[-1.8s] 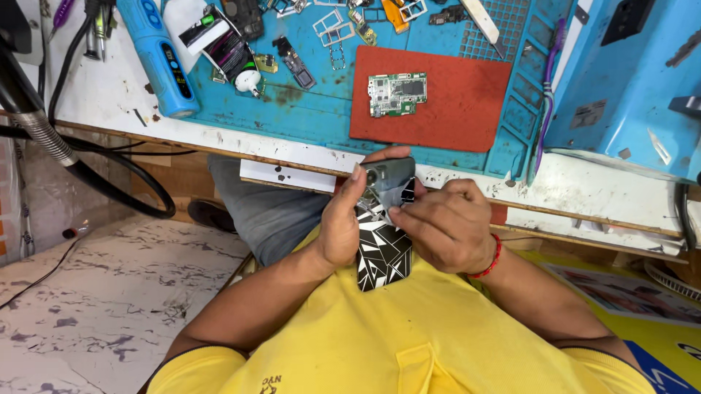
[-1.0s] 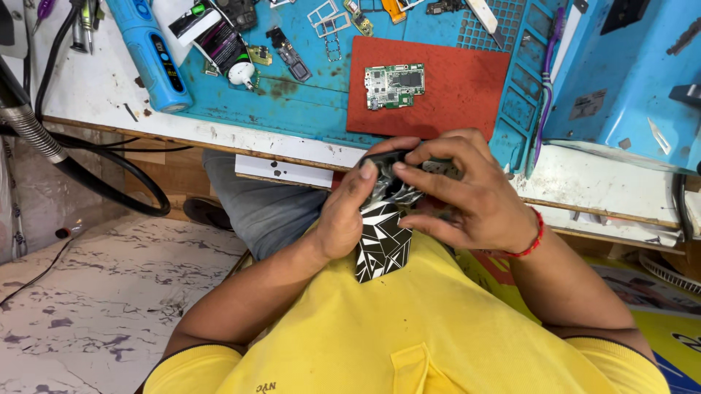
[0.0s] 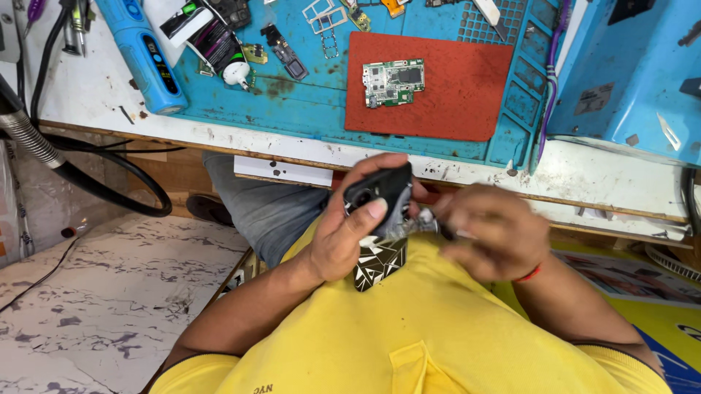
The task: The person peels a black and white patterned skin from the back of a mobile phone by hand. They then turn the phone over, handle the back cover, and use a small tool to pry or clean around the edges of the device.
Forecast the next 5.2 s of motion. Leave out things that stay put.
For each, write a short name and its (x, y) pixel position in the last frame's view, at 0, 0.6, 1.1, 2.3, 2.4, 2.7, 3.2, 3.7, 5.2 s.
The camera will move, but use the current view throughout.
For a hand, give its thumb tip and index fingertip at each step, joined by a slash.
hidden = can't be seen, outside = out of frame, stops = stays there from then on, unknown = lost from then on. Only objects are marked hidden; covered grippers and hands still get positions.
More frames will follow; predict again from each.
dark smartphone: (381, 225) (387, 222) (385, 242) (463, 74) (465, 70) (482, 56) (492, 64) (511, 81) (488, 109)
black and white patterned phone skin: (384, 247) (385, 242) (382, 258) (449, 124) (446, 124) (458, 123) (496, 96) (532, 111) (494, 121)
left hand: (379, 206)/(400, 163) (396, 197)/(425, 160) (386, 220)/(414, 188) (466, 80)/outside (474, 71)/outside (497, 76)/outside (510, 60)/outside (533, 108)/(577, 18) (502, 142)/(527, 55)
right hand: (435, 240)/(440, 218) (454, 201)/(436, 184) (433, 236)/(431, 221) (475, 90)/(480, 66) (475, 87)/(477, 69) (480, 85)/(499, 79) (466, 123)/(468, 122) (545, 98)/(572, 71) (504, 101)/(501, 98)

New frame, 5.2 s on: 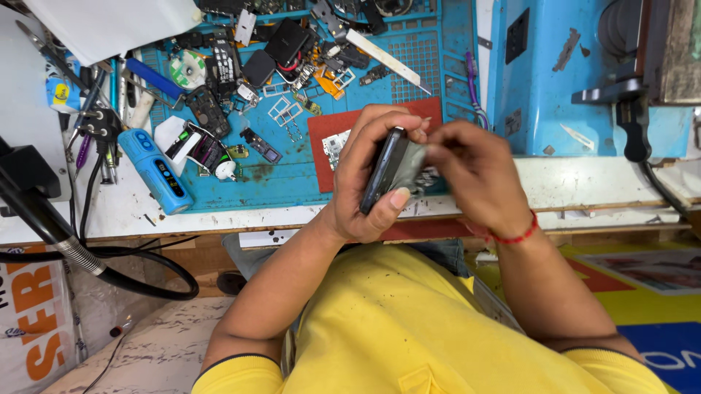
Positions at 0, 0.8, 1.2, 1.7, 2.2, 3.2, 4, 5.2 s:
dark smartphone: (392, 170) (402, 182) (390, 183) (389, 175) (396, 175) (387, 177) (378, 191) (383, 185)
black and white patterned phone skin: (416, 170) (412, 182) (397, 169) (396, 165) (405, 150) (391, 153) (384, 167) (385, 143)
left hand: (407, 194)/(412, 122) (354, 260)/(359, 159) (407, 211)/(398, 164) (408, 203)/(397, 156) (414, 211)/(398, 156) (398, 215)/(407, 170) (374, 223)/(398, 204) (381, 219)/(410, 205)
right hand: (431, 146)/(429, 143) (414, 188)/(419, 178) (401, 192)/(400, 179) (404, 149)/(409, 147) (412, 125)/(417, 123) (410, 193)/(416, 175) (434, 199)/(418, 151) (385, 114)/(408, 122)

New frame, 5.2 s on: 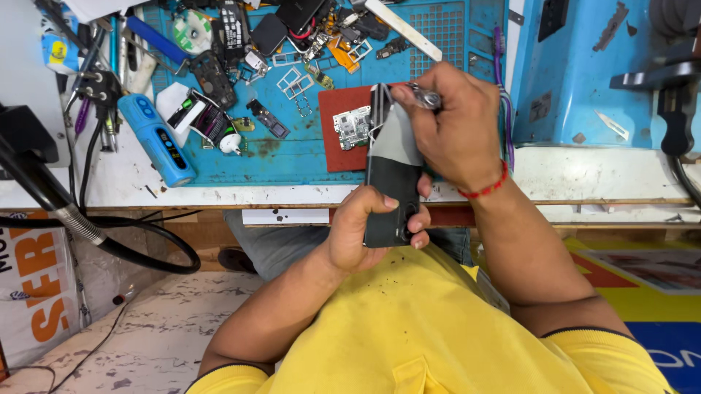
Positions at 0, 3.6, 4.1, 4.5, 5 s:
dark smartphone: (392, 167) (336, 249) (363, 204) (363, 212) (362, 204)
black and white patterned phone skin: (396, 123) hidden (434, 154) hidden hidden
left hand: (389, 203)/(420, 189) (326, 295)/(357, 239) (331, 249)/(397, 206) (328, 256)/(396, 224) (321, 243)/(404, 203)

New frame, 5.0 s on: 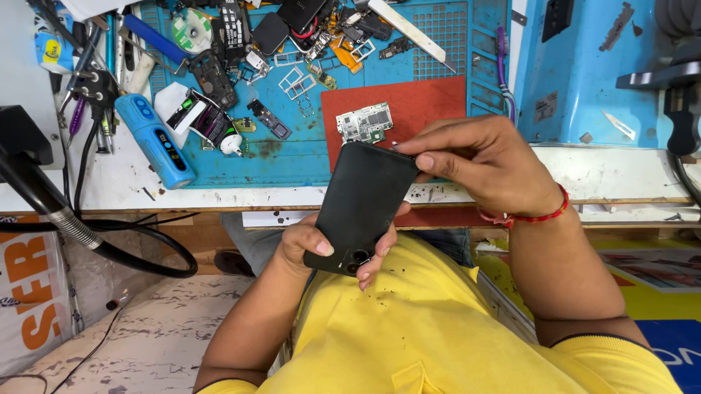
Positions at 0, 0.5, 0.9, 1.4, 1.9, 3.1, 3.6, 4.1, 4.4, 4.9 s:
dark smartphone: (361, 208) (352, 191) (390, 194) (396, 190) (389, 170) (352, 150) (319, 141) (318, 150) (317, 148) (320, 143)
left hand: (321, 247)/(404, 207) (314, 231)/(400, 182) (379, 256)/(397, 173) (377, 250)/(353, 154) (380, 228)/(348, 138) (326, 202)/(341, 116) (268, 145)/(314, 94) (290, 182)/(297, 106) (287, 180)/(301, 104) (263, 160)/(306, 97)
right hand: (421, 163)/(403, 150) (478, 128)/(465, 139) (444, 154)/(480, 113) (461, 171)/(471, 135) (429, 191)/(465, 184) (383, 205)/(403, 125) (396, 199)/(420, 180) (406, 187)/(446, 164) (412, 179)/(449, 171) (415, 184)/(453, 158)

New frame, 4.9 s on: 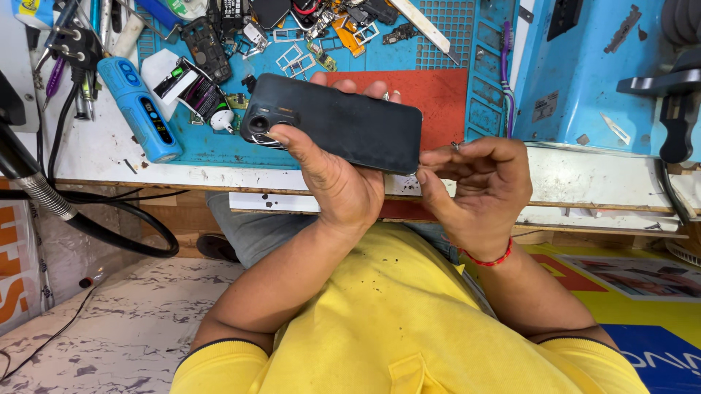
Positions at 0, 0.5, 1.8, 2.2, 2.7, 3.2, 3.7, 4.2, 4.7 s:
dark smartphone: (333, 124) (333, 132) (335, 126) (338, 123) (332, 120) (318, 135) (320, 149) (344, 168) (323, 132)
left hand: (274, 136)/(320, 74) (328, 164)/(314, 87) (318, 164)/(323, 81) (305, 141)/(328, 77) (298, 143)/(316, 75) (305, 182)/(296, 79) (344, 224)/(286, 92) (383, 252)/(315, 107) (289, 176)/(301, 82)
right hand: (425, 175)/(467, 150) (419, 173)/(431, 160) (424, 166)/(436, 147) (436, 160)/(444, 156) (427, 160)/(438, 154) (416, 159)/(427, 139) (427, 155)/(426, 143) (442, 151)/(434, 159) (421, 182)/(449, 148)

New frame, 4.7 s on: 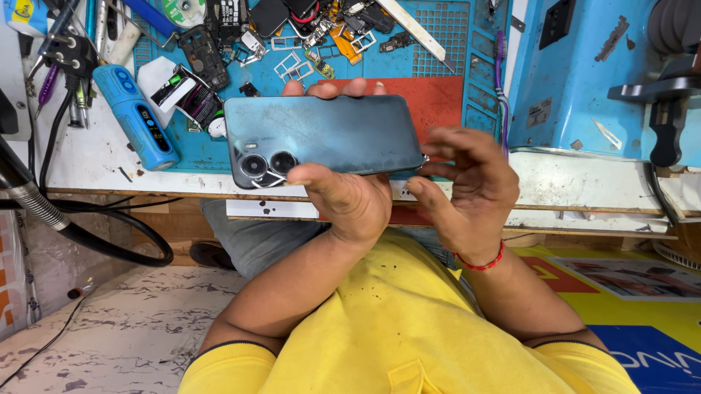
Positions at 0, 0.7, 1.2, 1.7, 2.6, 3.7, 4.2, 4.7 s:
dark smartphone: (323, 138) (334, 134) (321, 158) (335, 190) (300, 136) (334, 115) (345, 122) (345, 127)
left hand: (290, 182)/(300, 88) (302, 178)/(320, 89) (339, 227)/(288, 109) (391, 274)/(300, 137) (255, 178)/(276, 88) (284, 96)/(338, 62) (319, 93)/(356, 68) (314, 92)/(356, 75)
right hand: (420, 186)/(446, 152) (439, 162)/(449, 165) (418, 165)/(421, 151) (426, 159)/(427, 164) (398, 174)/(407, 153) (480, 137)/(471, 155) (452, 146)/(444, 140) (475, 155)/(453, 159)

